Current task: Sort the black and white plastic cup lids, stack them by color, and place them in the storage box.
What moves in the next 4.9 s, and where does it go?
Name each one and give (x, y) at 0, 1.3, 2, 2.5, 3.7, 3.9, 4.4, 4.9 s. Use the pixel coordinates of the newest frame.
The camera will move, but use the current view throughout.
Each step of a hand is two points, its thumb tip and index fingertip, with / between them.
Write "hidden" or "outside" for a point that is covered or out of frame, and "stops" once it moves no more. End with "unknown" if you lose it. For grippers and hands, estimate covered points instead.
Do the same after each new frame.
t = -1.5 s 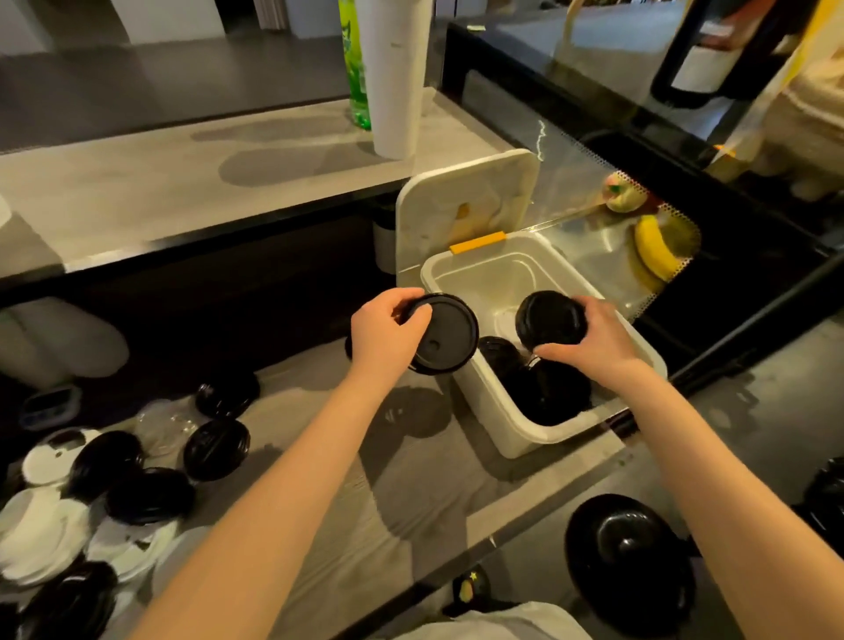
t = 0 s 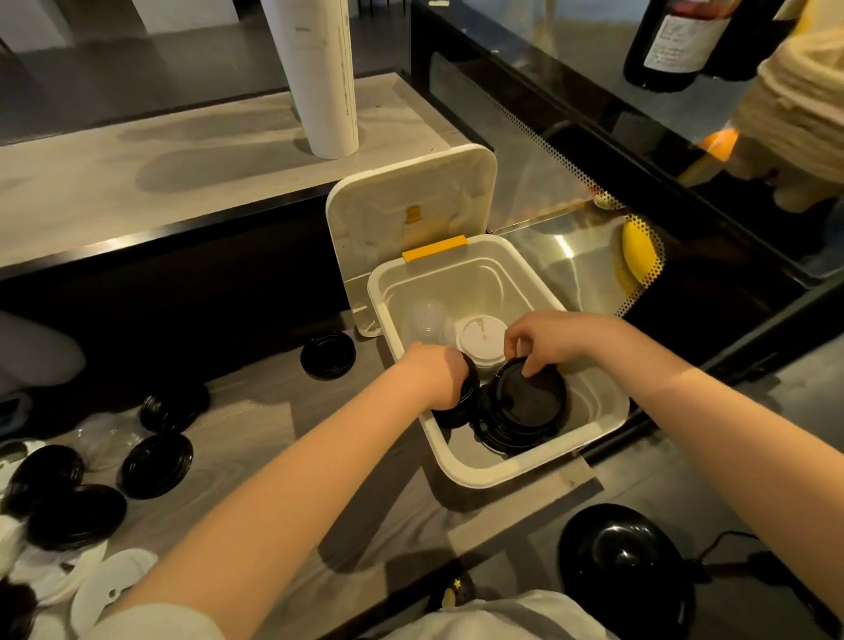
stack of black cup lids: (456, 393) (413, 394) hidden hidden hidden hidden hidden hidden
stack of black cup lids: (530, 393) (477, 433) hidden hidden hidden hidden hidden hidden
white cup lid: (112, 590) hidden (113, 594) (134, 575) (97, 538) (88, 538) (27, 526) (2, 562)
black cup lid: hidden outside outside outside (147, 587) stops
left hand: (452, 384)/(452, 379) (209, 417)/(213, 378) outside outside outside outside/(5, 628) outside outside
right hand: (522, 373)/(508, 358) (282, 407)/(285, 373) outside/(115, 554) (92, 639)/(134, 540) (64, 572)/(85, 514) (69, 562)/(80, 515) outside/(4, 509) outside

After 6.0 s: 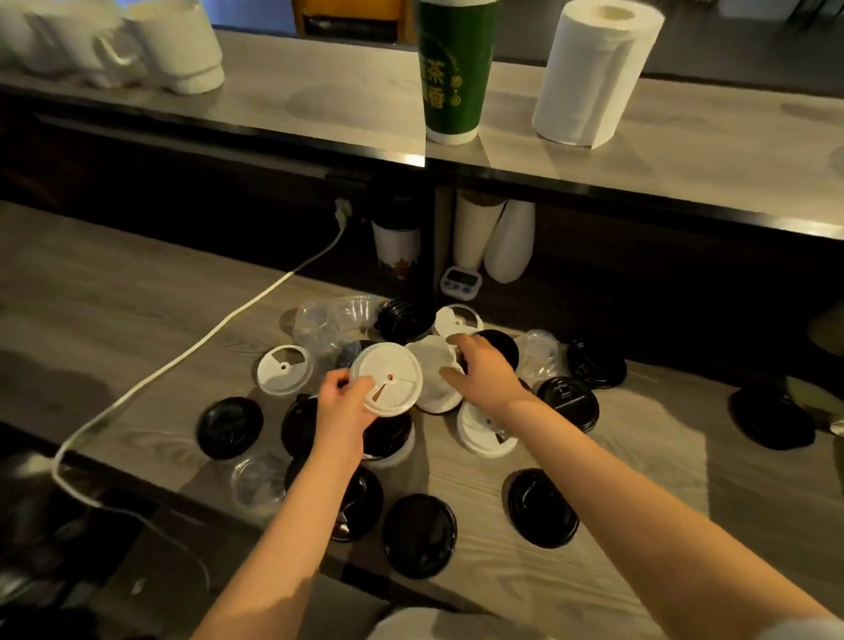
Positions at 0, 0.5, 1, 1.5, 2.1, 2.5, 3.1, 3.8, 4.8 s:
white cup lid: (386, 379) (371, 354) hidden hidden hidden hidden hidden hidden hidden
small stack of white cup lids: (433, 368) (436, 362) (438, 364) (428, 373) (423, 394) (442, 395) (450, 359) (453, 370) (456, 369)
black cup lid: (510, 397) (510, 397) (510, 397) (510, 397) (541, 426) (565, 449) (617, 504) stops
left hand: (371, 379)/(361, 369) (360, 352)/(348, 344) (399, 346)/(417, 347) (417, 376)/(417, 354) (418, 397)/(405, 364) (438, 399)/(422, 367) (445, 358)/(434, 333) (450, 367)/(440, 340) (453, 365)/(445, 339)
right hand: (440, 367)/(447, 336) (423, 377)/(439, 338) (429, 391)/(436, 334) (472, 403)/(475, 345) (508, 426)/(502, 382) (526, 423)/(543, 380) (534, 360)/(535, 320) (559, 369)/(540, 339) (537, 384)/(559, 337)

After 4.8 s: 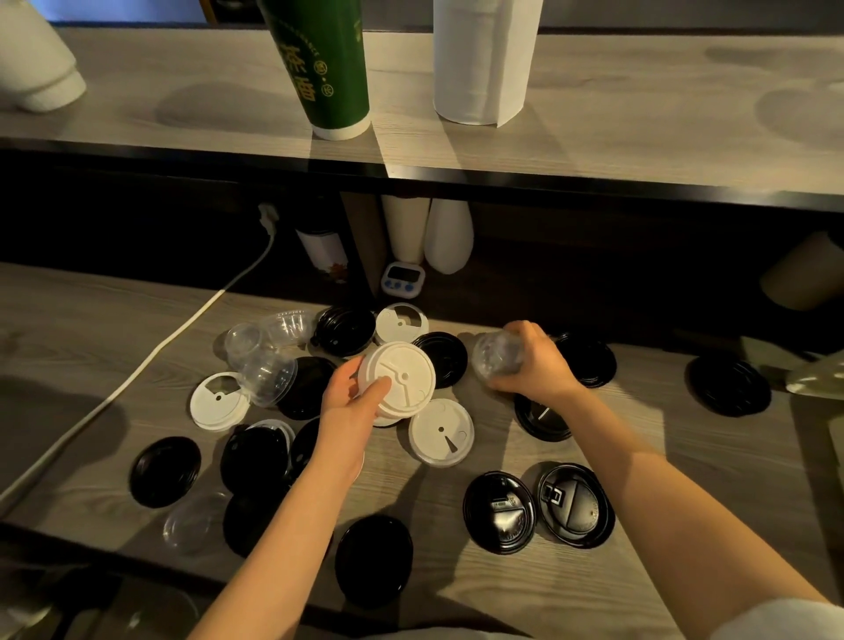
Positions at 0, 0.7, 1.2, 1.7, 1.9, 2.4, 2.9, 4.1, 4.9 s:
small stack of white cup lids: (397, 379) (558, 387) outside outside outside outside outside outside outside
clear plastic dome lid: (498, 356) (716, 412) outside outside outside outside hidden outside hidden
left hand: (385, 381)/(375, 353) (535, 381)/(526, 348) outside outside outside outside outside outside outside
right hand: (486, 383)/(505, 329) (664, 432)/(738, 374) outside outside outside outside outside outside outside

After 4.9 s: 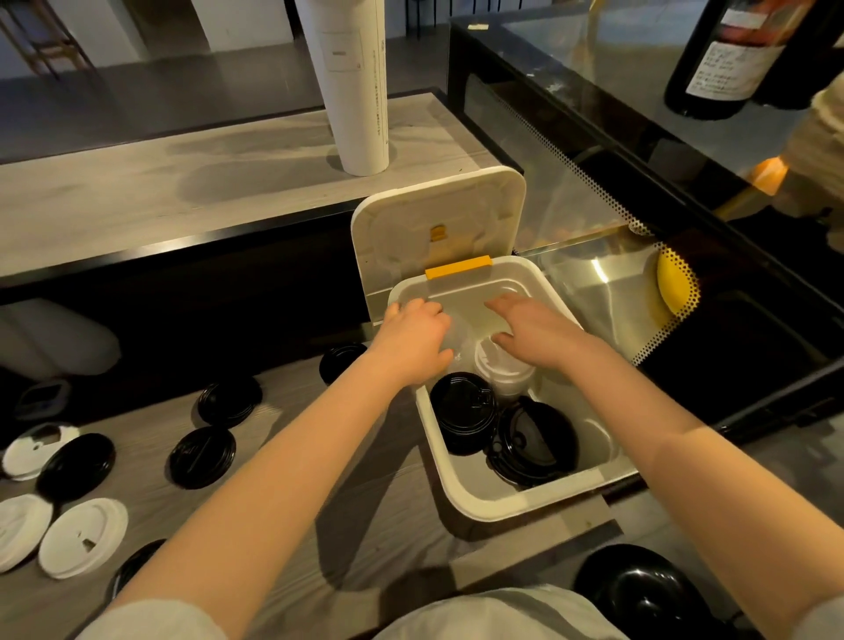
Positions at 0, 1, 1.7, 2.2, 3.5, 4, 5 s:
black cup lid: (135, 567) (139, 589) (155, 571) (129, 554) (85, 495) (103, 503) hidden
black cup lid: (213, 527) (213, 527) (215, 505) (127, 547) (74, 497) (96, 501) hidden
black cup lid: (202, 457) (202, 457) (202, 457) (202, 457) (191, 458) (106, 494) (95, 466)
black cup lid: (229, 400) (229, 400) (229, 400) (229, 400) (229, 400) (229, 400) (219, 416)
left hand: (454, 345)/(446, 318) (127, 559)/(131, 514) (147, 610)/(132, 533) (129, 590)/(111, 495) (74, 497)/(63, 490) (67, 484)/(102, 472) (64, 465)/(72, 457)
right hand: (491, 334)/(484, 298) (218, 552)/(220, 494) (201, 526)/(212, 493) (84, 555)/(100, 520) (162, 489)/(206, 431) (67, 546)/(99, 456) (189, 446)/(198, 418)

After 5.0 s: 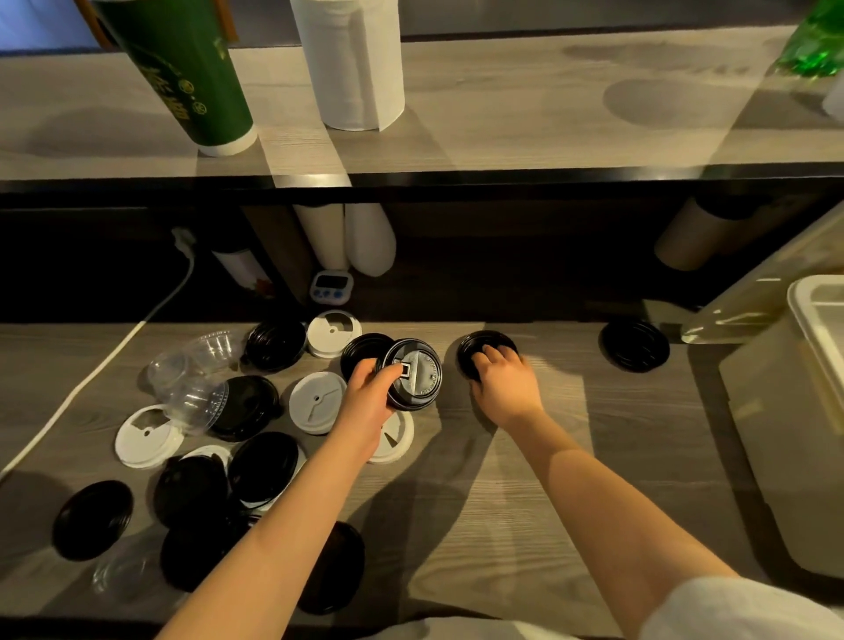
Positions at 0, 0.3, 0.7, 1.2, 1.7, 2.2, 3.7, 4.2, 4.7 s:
black cup lid: (485, 354) (496, 349) (516, 357) (447, 386) (480, 404) (564, 399) hidden hidden hidden
black cup lid: (634, 344) (634, 344) (634, 344) (634, 344) (634, 344) (637, 342) (616, 383) (700, 412) outside
left hand: (402, 365)/(390, 356) (413, 366)/(413, 357) (416, 373)/(413, 364) (413, 380)/(431, 371) (465, 400)/(465, 386) (559, 401)/(545, 380) (597, 370)/(598, 361) (701, 397)/(709, 383) outside
right hand: (473, 377)/(476, 351) (501, 381)/(502, 370) (538, 339)/(532, 325) (472, 358)/(462, 360) (499, 381)/(495, 370) (624, 373)/(623, 357) (658, 383)/(646, 341) (768, 394)/(751, 342) outside

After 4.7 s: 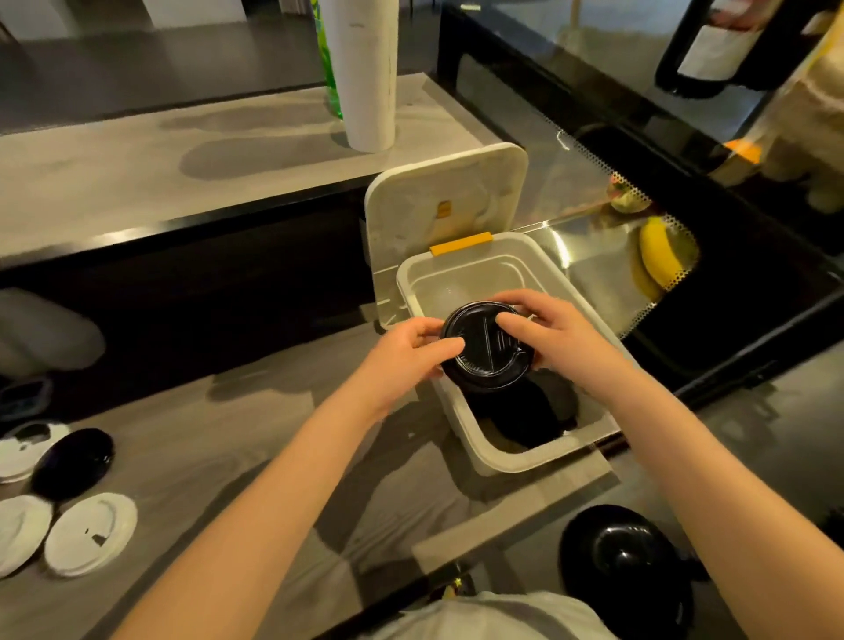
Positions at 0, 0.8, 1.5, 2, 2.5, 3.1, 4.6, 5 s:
black cup lid: (487, 346) (502, 329) (470, 356) (474, 359) (469, 356) (476, 358) hidden hidden
left hand: (460, 341)/(461, 328) (497, 310)/(485, 321) (439, 341)/(421, 301) (433, 343)/(422, 302) (434, 343)/(422, 300) (422, 335)/(407, 301) outside outside
right hand: (492, 317)/(480, 301) (496, 373)/(479, 278) (472, 399)/(459, 333) (481, 396)/(463, 323) (467, 395)/(466, 322) (463, 316)/(456, 287) outside outside

